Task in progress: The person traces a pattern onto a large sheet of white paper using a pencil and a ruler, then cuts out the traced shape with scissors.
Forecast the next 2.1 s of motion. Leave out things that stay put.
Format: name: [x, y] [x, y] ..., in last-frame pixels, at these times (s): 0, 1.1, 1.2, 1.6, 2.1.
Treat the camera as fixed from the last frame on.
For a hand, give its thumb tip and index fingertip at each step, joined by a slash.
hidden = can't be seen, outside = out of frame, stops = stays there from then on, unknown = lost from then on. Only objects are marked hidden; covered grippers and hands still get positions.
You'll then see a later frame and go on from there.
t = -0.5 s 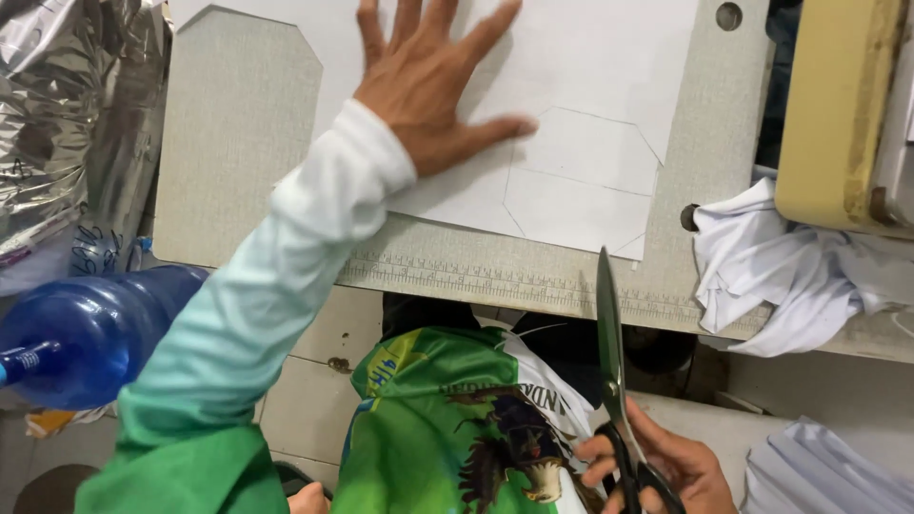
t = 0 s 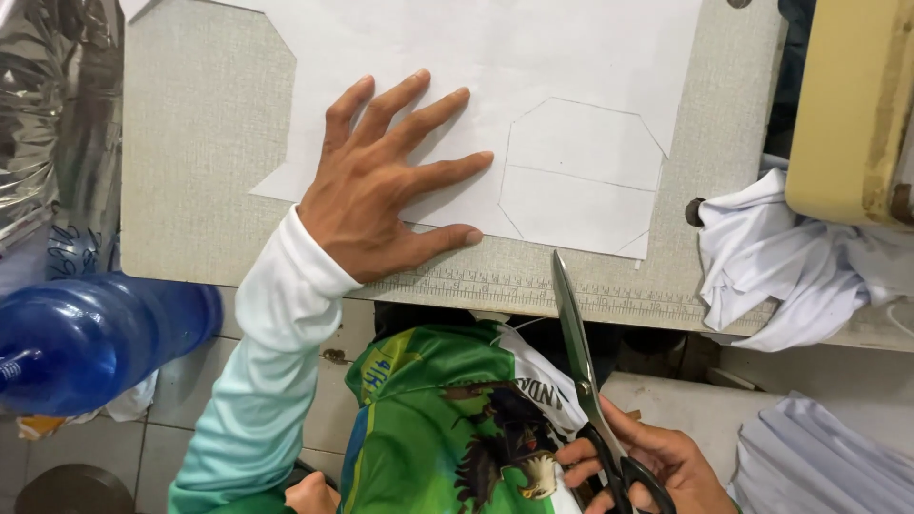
black-handled scissors: [588, 391] [611, 400] [609, 393] [613, 378] [611, 370]
large white paper sheet with traced pattern: [478, 107] [485, 128] stops
wooden pencil: hidden [607, 397] [603, 393] [592, 384] [590, 375]
left hand: [484, 239]/[486, 162] [498, 253]/[499, 193] [497, 253]/[499, 193] [497, 242]/[491, 194] [499, 240]/[492, 192]
right hand: [632, 470]/[595, 396] [653, 488]/[621, 405] [651, 481]/[623, 400] [666, 464]/[632, 385] [669, 458]/[633, 381]

